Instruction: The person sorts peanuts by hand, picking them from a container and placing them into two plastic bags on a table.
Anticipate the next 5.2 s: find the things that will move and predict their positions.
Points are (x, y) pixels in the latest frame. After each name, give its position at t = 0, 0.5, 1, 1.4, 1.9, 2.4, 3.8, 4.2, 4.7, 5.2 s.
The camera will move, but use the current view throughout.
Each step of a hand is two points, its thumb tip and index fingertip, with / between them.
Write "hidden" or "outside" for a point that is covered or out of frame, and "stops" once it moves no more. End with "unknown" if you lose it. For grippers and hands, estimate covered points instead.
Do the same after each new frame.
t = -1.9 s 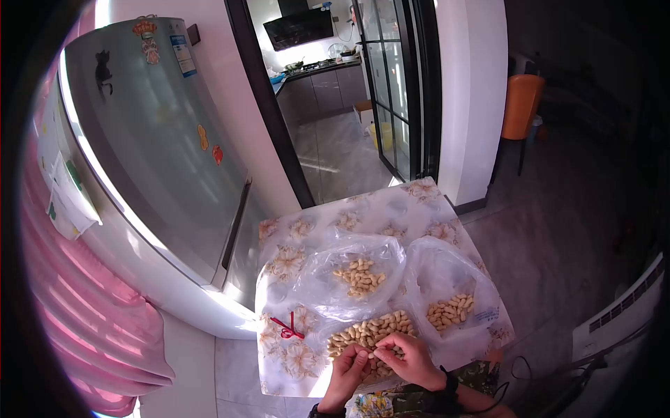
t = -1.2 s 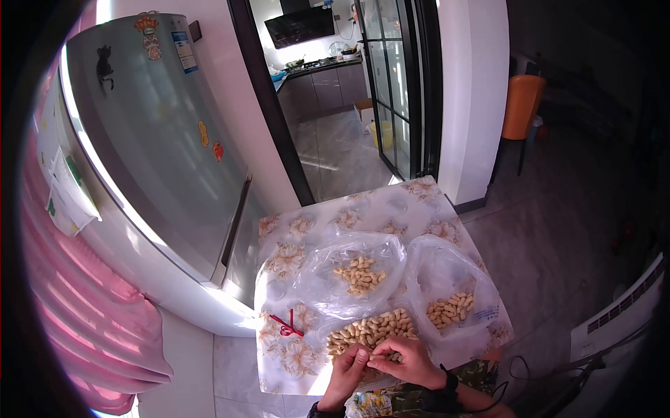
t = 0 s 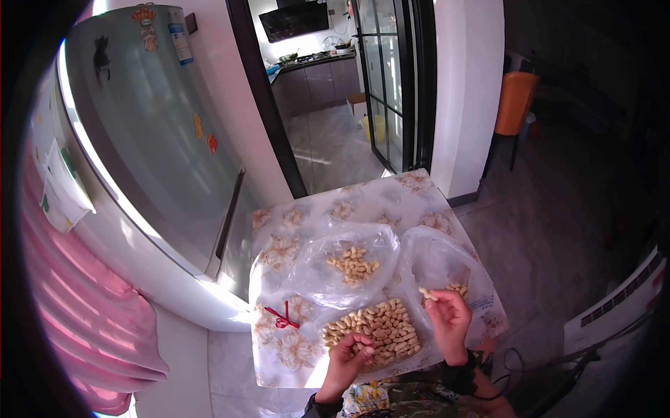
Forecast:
peanut in shell: (425, 293) (377, 265) hidden hidden hidden hidden hidden hidden hidden hidden
left hand: (372, 348)/(370, 343) (370, 346)/(373, 341) (359, 341)/(358, 341) (363, 339)/(363, 342) (363, 337)/(365, 339) (367, 348)/(365, 335) (366, 342)/(364, 339) (360, 340)/(364, 343) (365, 342)/(367, 343) (369, 341)/(369, 339)
right hand: (426, 304)/(431, 294) (386, 287)/(389, 270) (365, 352)/(367, 342) (369, 345)/(372, 338) (370, 344)/(372, 337) (372, 342)/(374, 332) (370, 346)/(372, 337) (371, 345)/(371, 336) (373, 343)/(374, 338) (377, 337)/(377, 330)

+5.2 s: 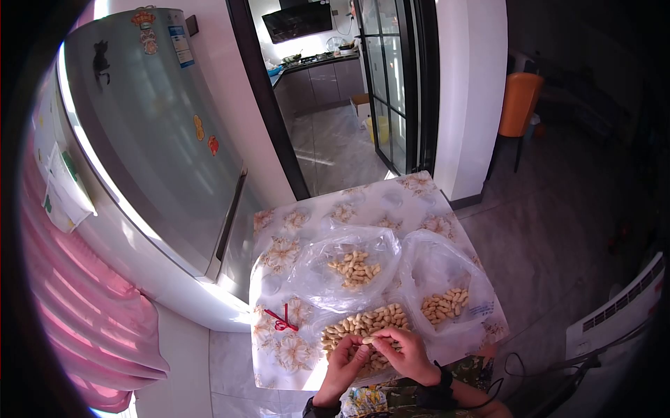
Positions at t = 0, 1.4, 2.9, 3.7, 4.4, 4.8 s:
peanut in shell: (367, 341) (381, 303) hidden hidden hidden hidden
left hand: (367, 346)/(367, 344) (368, 354)/(373, 348) (340, 338)/(353, 334) (361, 344)/(365, 337) (358, 346)/(363, 347) (360, 346)/(364, 345)
right hand: (374, 342)/(374, 336) (388, 304)/(382, 295) (356, 357)/(359, 351) (366, 352)/(367, 344) (367, 351)/(373, 344) (368, 348)/(376, 347)

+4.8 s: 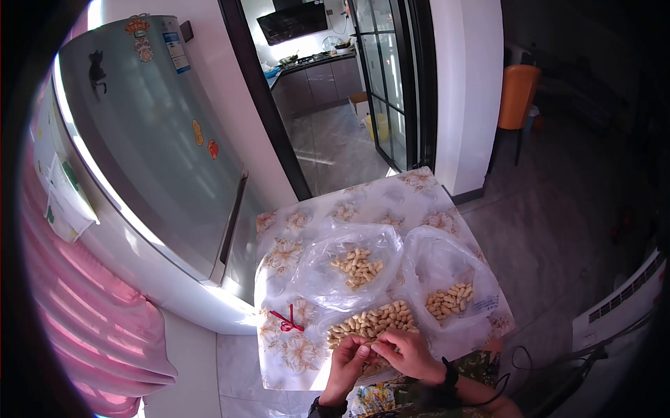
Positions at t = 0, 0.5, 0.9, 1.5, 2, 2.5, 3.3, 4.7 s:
left hand: (365, 345)/(370, 343) (367, 345)/(370, 341) (369, 344)/(370, 340) (369, 345)/(370, 344) (366, 347)/(368, 340) (369, 355)/(371, 342) (362, 357)/(358, 339) (354, 330)/(372, 324)
right hand: (374, 346)/(381, 345) (374, 347)/(380, 343) (374, 347)/(380, 341) (375, 346)/(378, 342) (379, 343)/(380, 337) (376, 349)/(377, 338) (380, 365)/(371, 332) (369, 351)/(364, 338)

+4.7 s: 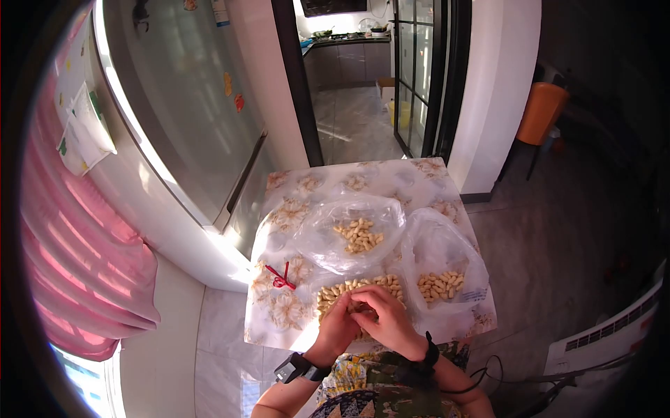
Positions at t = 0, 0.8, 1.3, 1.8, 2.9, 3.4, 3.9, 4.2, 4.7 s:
peanut in shell: hidden (357, 302) (357, 305) (364, 308) (367, 309) (365, 306) (366, 305) (401, 287) (443, 274)
left hand: (345, 293)/(363, 291) (351, 300)/(355, 294) (360, 307)/(364, 299) (361, 304)/(370, 303) (362, 306)/(364, 309) stops
right hand: (357, 314)/(355, 300) (357, 325)/(360, 299) (367, 314)/(362, 303) (368, 314)/(369, 308) (371, 310)/(376, 308) (371, 310)/(375, 305) (372, 311)/(374, 306) (405, 294)/(410, 290) (444, 281)/(449, 277)

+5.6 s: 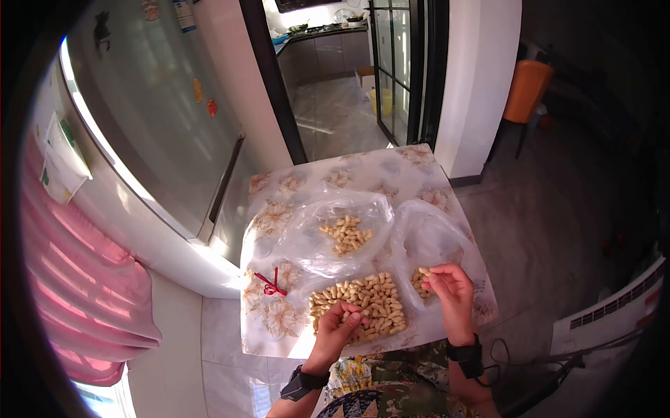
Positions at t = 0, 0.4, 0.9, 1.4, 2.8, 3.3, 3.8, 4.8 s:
peanut in shell: (425, 271) (349, 235) hidden hidden hidden hidden hidden hidden
right hand: (432, 276)/(431, 270) (359, 248)/(361, 227) (357, 319)/(359, 309) (364, 314)/(364, 305) (360, 320)/(364, 311) (361, 319)/(366, 312) (363, 314)/(367, 308) (362, 316)/(369, 314)

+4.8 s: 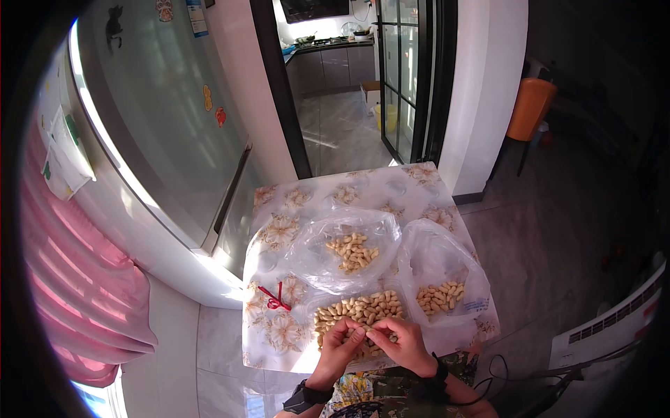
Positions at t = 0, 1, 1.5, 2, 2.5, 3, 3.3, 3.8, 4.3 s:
peanut in shell: (366, 328) (367, 316) (350, 275) hidden hidden hidden hidden hidden hidden
left hand: (363, 328)/(362, 329) (357, 328)/(363, 323) (360, 328)/(366, 328) (342, 320)/(356, 316) (347, 317)/(358, 311) (354, 324)/(364, 321) (351, 322)/(362, 319) (349, 321)/(358, 324) (350, 321)/(355, 328)
right hand: (370, 334)/(376, 331) (372, 321)/(374, 311) (357, 279)/(359, 272) (356, 340)/(351, 329) (360, 340)/(361, 327) (363, 336)/(365, 331) (360, 342)/(365, 334) (363, 338)/(371, 332) (364, 336)/(371, 331)

